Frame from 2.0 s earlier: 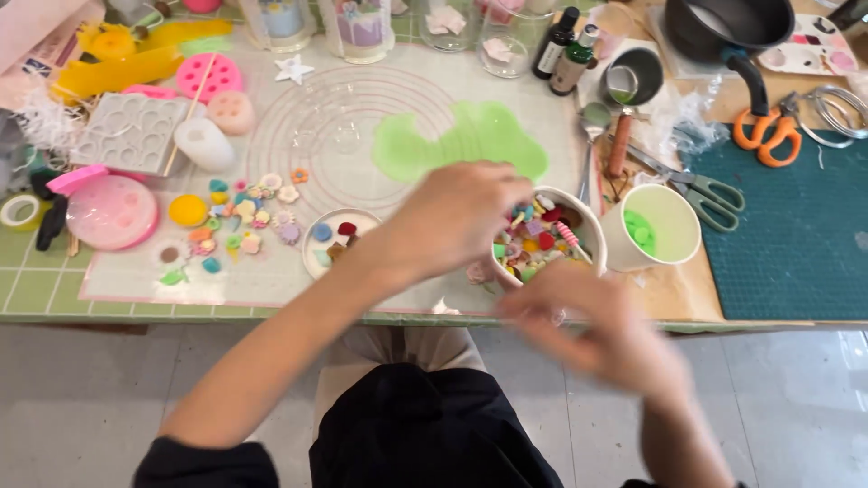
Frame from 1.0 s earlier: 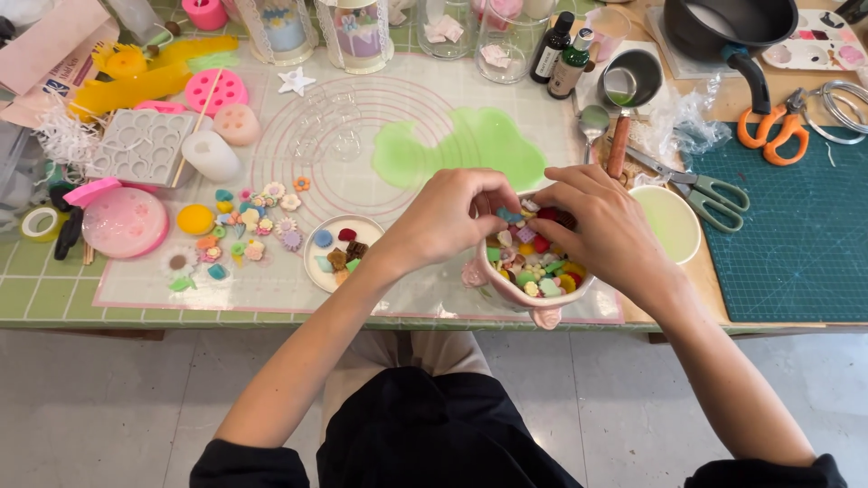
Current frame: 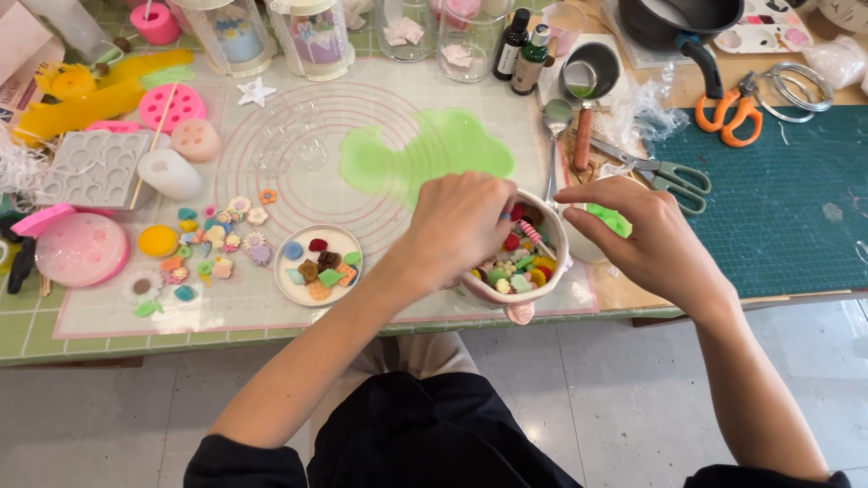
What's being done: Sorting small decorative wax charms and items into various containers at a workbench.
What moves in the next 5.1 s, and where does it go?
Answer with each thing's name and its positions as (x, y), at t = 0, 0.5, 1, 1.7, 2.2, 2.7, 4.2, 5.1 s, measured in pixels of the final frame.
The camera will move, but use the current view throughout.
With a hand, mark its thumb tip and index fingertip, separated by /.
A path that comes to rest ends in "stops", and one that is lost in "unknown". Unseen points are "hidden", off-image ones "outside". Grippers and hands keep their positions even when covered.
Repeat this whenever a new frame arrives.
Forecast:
white daisy charm with green leaf: (142, 290) (142, 290) (142, 290) (145, 304) (146, 309) (422, 193) (598, 226) (598, 226)
pink striped wax stick: (530, 232) (545, 231) (560, 230) (666, 218) (607, 220) hidden hidden hidden
left hand: (503, 225)/(498, 217) (553, 212)/(563, 209) (547, 239)/(548, 227) (134, 275)/(117, 269) (153, 307)/(121, 291) (425, 205)/(421, 152) (516, 304)/(552, 265) (529, 287)/(552, 271)
right hand: (568, 217)/(561, 196) (624, 214)/(619, 198) (568, 241)/(568, 218) (689, 228)/(693, 224) (619, 219)/(624, 196) (582, 219)/(564, 172) (614, 210)/(611, 196) (605, 217)/(601, 196)

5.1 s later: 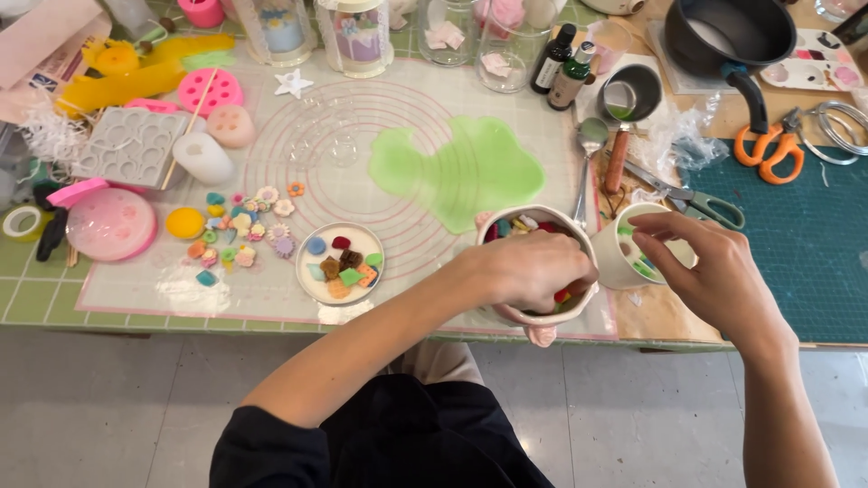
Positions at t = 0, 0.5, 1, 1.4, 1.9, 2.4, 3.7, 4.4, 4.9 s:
round green wax charm: hidden (567, 259) (337, 164) (292, 175) (368, 172) (674, 218) hidden hidden hidden
handful of small flower charms: hidden (559, 241) (309, 181) (264, 203) (345, 196) (365, 191) (223, 244) (139, 229) (208, 242)
yellow sunflower charm: hidden hidden hidden hidden (358, 182) (354, 171) hidden (151, 207) (179, 217)
left hand: (550, 303)/(576, 289) (566, 258)/(577, 244) (331, 166)/(342, 158) (282, 178)/(296, 173) (346, 174)/(367, 175) (343, 170)/(367, 160) (177, 165)/(265, 200) (85, 198)/(146, 177) (148, 210)/(223, 192)
right hand: (639, 241)/(637, 219) (615, 226)/(611, 208) (416, 376)/(400, 374) (319, 251)/(315, 213) (356, 183)/(354, 168) (669, 223)/(674, 208) (214, 216)/(209, 200) (221, 193)/(210, 172) (223, 255)/(208, 231)

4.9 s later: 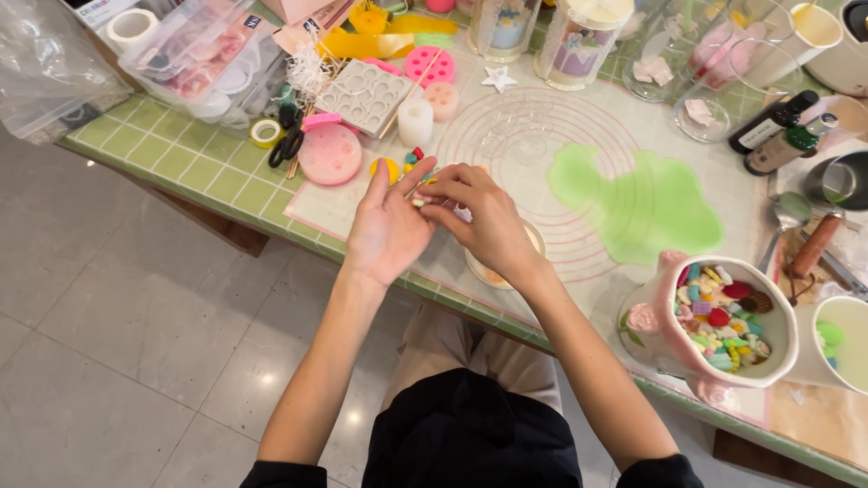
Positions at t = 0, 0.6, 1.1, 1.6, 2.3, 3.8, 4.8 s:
handful of small flower charms: (420, 201) (474, 179) (469, 176) (476, 183) stops
yellow sunflower charm: (389, 173) (408, 190) (408, 193) (456, 193) stops
left hand: (377, 160)/(435, 161) (398, 189)/(417, 168) (397, 195)/(396, 179) (453, 185)/(449, 164) (400, 164)/(411, 148) (543, 267)/(548, 261) (387, 151)/(387, 143)
right hand: (427, 215)/(424, 191) (477, 184)/(473, 181) (467, 170)/(470, 165) (486, 190)/(481, 177) (534, 254)/(530, 240) (552, 280)/(567, 252) (647, 391)/(646, 376)

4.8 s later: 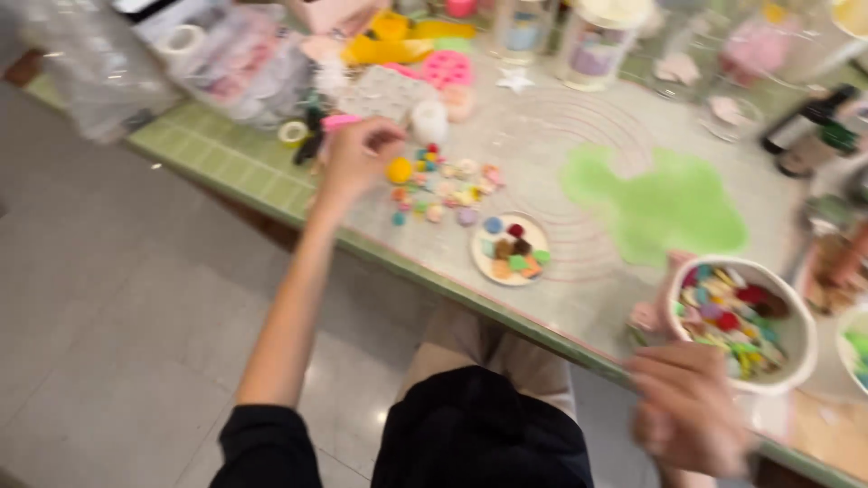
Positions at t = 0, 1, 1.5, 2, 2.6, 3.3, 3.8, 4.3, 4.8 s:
bunch of small colored wax cubes: (429, 157) (433, 159) (435, 160) (360, 189) (360, 196) hidden hidden hidden hidden
left hand: (402, 147)/(402, 139) (422, 167)/(428, 149) (430, 173)/(430, 148) (366, 210)/(367, 184) (363, 200)/(361, 173) (391, 163)/(403, 148) (395, 201)/(396, 189) (395, 192)/(398, 177) (400, 219)/(407, 205)
right hand: (648, 388)/(649, 373) (544, 256)/(535, 255) (571, 252)/(558, 250) (579, 245)/(566, 241) (552, 261)/(546, 227) (542, 261)/(541, 230) (540, 262)/(538, 231) stops

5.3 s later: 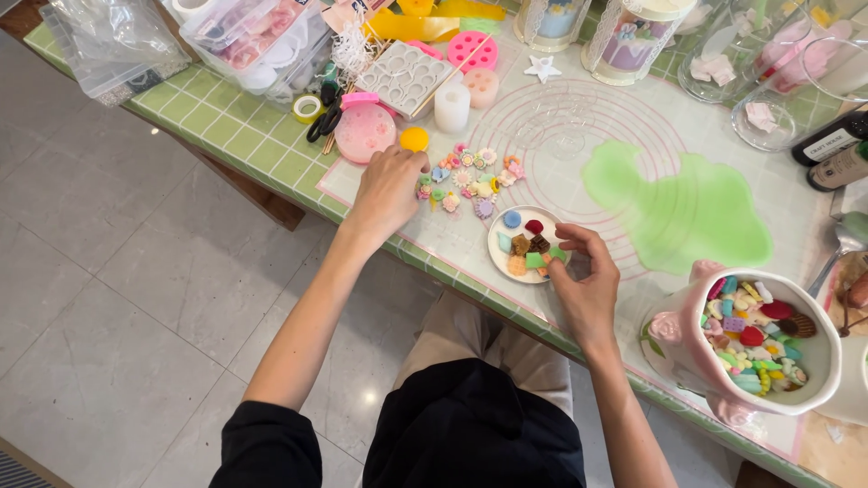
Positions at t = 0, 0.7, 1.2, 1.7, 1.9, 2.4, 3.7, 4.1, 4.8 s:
small green and yellow wax charm: hidden hidden hidden hidden hidden hidden (551, 225) (563, 226) (566, 210)
left hand: (406, 188)/(423, 173) (438, 157)/(449, 147) (430, 195)/(439, 182) (426, 180)/(438, 167) (413, 166)/(423, 151) (408, 166)/(421, 151) (539, 228)/(546, 218) (550, 230)/(557, 221) (556, 207)/(563, 203)
right hand: (552, 260)/(559, 230) (556, 259)/(560, 229) (556, 259)/(561, 230) (557, 259)/(561, 230) (556, 259)/(560, 231) (557, 259)/(560, 230) (550, 239)/(541, 230) (566, 237)/(548, 236) (568, 225)/(559, 214)

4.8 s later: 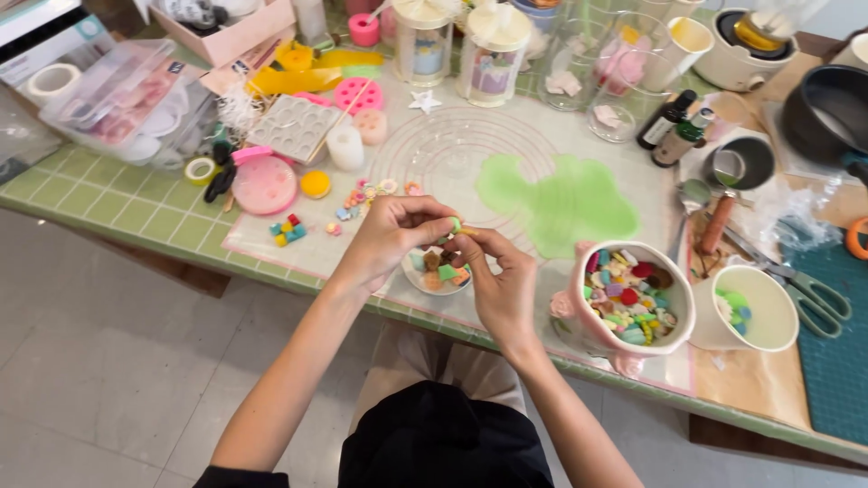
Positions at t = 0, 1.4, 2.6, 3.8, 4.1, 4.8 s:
small white plate of wax charms: (438, 264) (438, 264) (438, 264) (449, 264) (456, 265) (426, 275)
small green and yellow wax charm: (456, 225) hidden (327, 203) stops
left hand: (448, 225)/(455, 220) (314, 207)/(316, 199) (378, 238)/(378, 218) (377, 193)/(377, 177) (404, 240)/(404, 220) (390, 188)/(390, 173)
right hand: (460, 238)/(453, 230) (766, 270)/(780, 265) (728, 294)/(728, 286) (435, 294)/(468, 215) (440, 294)/(476, 218) (414, 307)/(444, 228)

